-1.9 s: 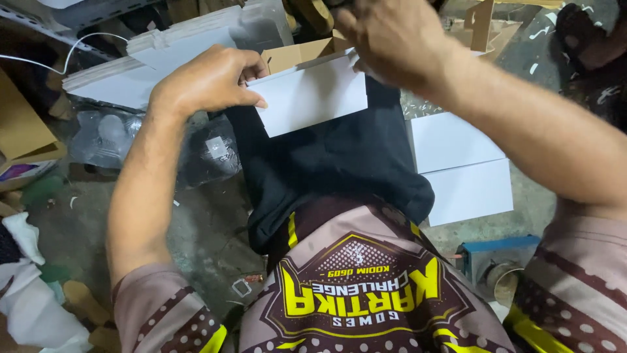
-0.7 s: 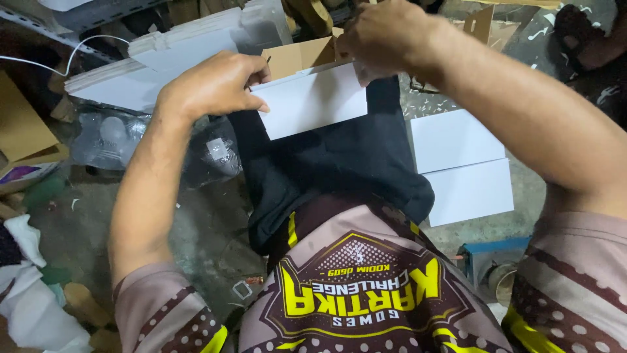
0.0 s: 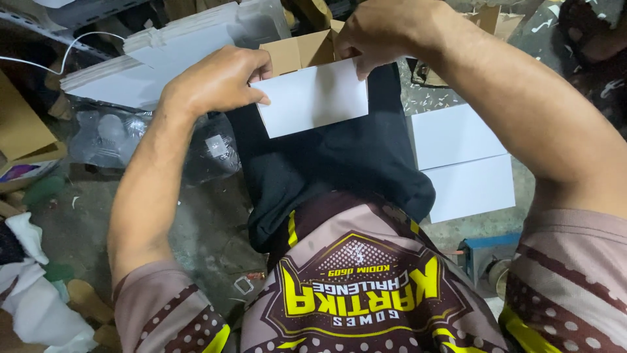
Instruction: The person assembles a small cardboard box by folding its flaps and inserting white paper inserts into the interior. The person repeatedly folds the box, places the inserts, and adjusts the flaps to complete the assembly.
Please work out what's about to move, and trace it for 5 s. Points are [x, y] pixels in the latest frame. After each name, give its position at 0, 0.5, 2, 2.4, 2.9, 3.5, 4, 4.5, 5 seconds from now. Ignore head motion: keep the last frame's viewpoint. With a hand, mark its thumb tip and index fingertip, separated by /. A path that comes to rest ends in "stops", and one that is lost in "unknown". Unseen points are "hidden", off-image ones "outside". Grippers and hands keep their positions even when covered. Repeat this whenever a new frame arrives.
white cardboard box with brown interior: [311, 83] [311, 82] [318, 87] [315, 87] [317, 87] [298, 85] [308, 81] [307, 82] [327, 86]
left hand: [263, 103]/[257, 85] [270, 104]/[261, 80] [360, 66]/[334, 64] [352, 66]/[322, 65] [352, 63]/[327, 70] [229, 93]/[239, 90] [253, 91]/[255, 96] [226, 80]/[230, 71] [251, 40]/[257, 41]
right hand: [361, 72]/[350, 58] [358, 69]/[341, 45] [359, 83]/[362, 67] [363, 77]/[365, 66] [367, 104]/[367, 94] [286, 79]/[281, 67] [256, 73]/[262, 79] [258, 100]/[269, 95] [316, 161]/[319, 153]

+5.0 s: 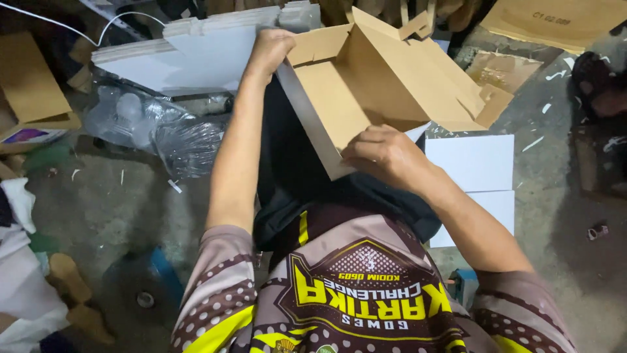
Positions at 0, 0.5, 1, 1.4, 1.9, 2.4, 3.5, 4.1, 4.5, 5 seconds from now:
white cardboard box with brown interior: [361, 96] [339, 95] [335, 106] [335, 103] [336, 104] [338, 107] [340, 116] stops
left hand: [292, 43]/[297, 46] [257, 119]/[250, 94] [274, 157]/[259, 132] [365, 150]/[373, 144] [410, 145]/[413, 150] [408, 155]/[413, 159] [416, 167]/[419, 164] [407, 67]/[411, 63] [407, 69]/[414, 63] [411, 69]/[414, 59]
right hand: [344, 163]/[347, 156] [397, 166]/[403, 162] [438, 141]/[418, 128] [418, 140]/[420, 138] [420, 142]/[420, 142] [421, 143]/[420, 146] [420, 76]/[418, 71] [424, 72]/[417, 67] stops

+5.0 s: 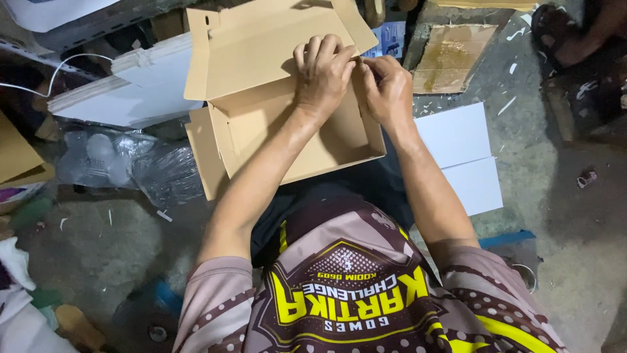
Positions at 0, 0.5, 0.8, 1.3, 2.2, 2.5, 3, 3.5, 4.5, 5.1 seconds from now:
white cardboard box with brown interior: [295, 119] [296, 117] [296, 117] [296, 117] [301, 117] [297, 121] [285, 88] [274, 98] [275, 105] [268, 96]
left hand: [354, 63]/[353, 52] [343, 54]/[349, 44] [342, 42]/[353, 40] [330, 49]/[330, 9] [210, 111]/[198, 102] [211, 115]/[199, 105] [209, 151]/[208, 143] [228, 178]/[223, 158] [285, 206]/[295, 215] [340, 169]/[316, 166]
right hand: [364, 65]/[359, 61] [366, 67]/[361, 65] [367, 67]/[362, 64] [366, 66]/[363, 61] [344, 92]/[355, 63] [241, 201]/[256, 171] [278, 172]/[278, 170] [303, 131]/[311, 125] [314, 79]/[303, 72] [366, 118]/[357, 99]

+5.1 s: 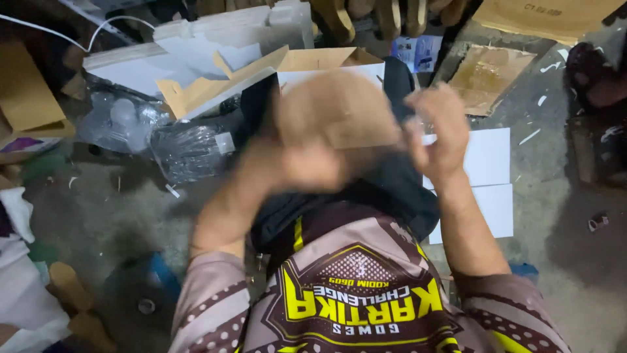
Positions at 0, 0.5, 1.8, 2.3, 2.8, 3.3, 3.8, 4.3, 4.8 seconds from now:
white cardboard box with brown interior: [331, 83] [334, 91] [339, 92] [337, 90] [337, 90] [338, 91] [336, 93] [325, 93] [316, 92]
left hand: [391, 166]/[364, 160] [340, 75]/[321, 84] [352, 80]/[350, 85] [352, 81]/[349, 85] [352, 79]/[349, 86] [352, 78]/[349, 86] [353, 81]/[350, 86] [348, 83]/[346, 72] [284, 139]/[273, 122]
right hand: [413, 123]/[407, 103] [370, 127]/[382, 121] [387, 114]/[397, 100] [383, 109]/[385, 96] [382, 99]/[384, 86] [386, 90]/[380, 91] [381, 114]/[385, 97] [366, 88]/[370, 61] [362, 86]/[364, 67]

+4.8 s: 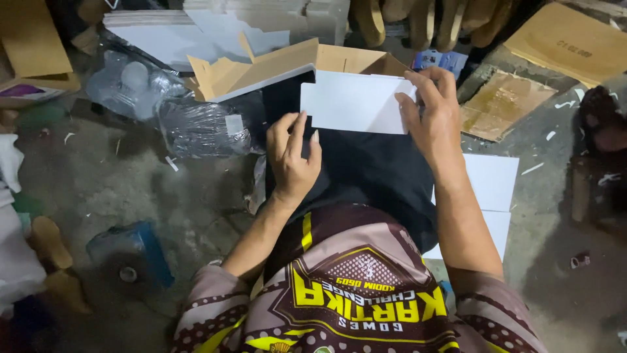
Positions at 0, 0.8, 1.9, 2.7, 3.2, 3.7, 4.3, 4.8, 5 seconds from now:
left hand: [315, 132]/[309, 113] [323, 111]/[313, 93] [319, 106]/[317, 103] [320, 127]/[312, 115] [317, 133]/[315, 126] [317, 125]/[314, 124] [315, 119]/[313, 120] [318, 106]/[316, 93] [314, 103]/[317, 96]
right hand: [402, 93]/[408, 74] [404, 94]/[411, 75] [415, 116]/[421, 106] [416, 137]/[424, 124] [419, 143]/[420, 132] [419, 134]/[418, 128] [416, 133]/[416, 129] [419, 116]/[428, 100] [423, 110]/[423, 99]

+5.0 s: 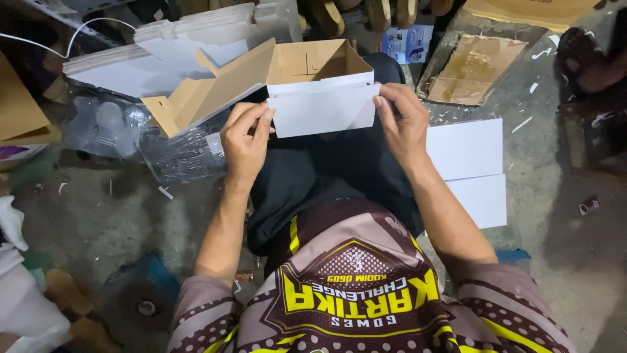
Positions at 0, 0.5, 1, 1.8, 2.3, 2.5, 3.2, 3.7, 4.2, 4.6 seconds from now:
left hand: [268, 111]/[269, 105] [271, 106]/[269, 104] [280, 106]/[282, 81] [275, 109]/[272, 88] [273, 111]/[264, 94] [274, 112]/[267, 99] [273, 113]/[272, 97] [271, 113]/[274, 96] [272, 117]/[271, 102] [273, 115]/[274, 93]
right hand: [377, 96]/[375, 86] [374, 92]/[374, 91] [376, 86]/[373, 76] [371, 87]/[364, 61] [370, 89]/[372, 77] [369, 88]/[374, 85] [371, 90]/[363, 67] [368, 93]/[373, 87] [369, 94]/[364, 73] [370, 96]/[357, 75]

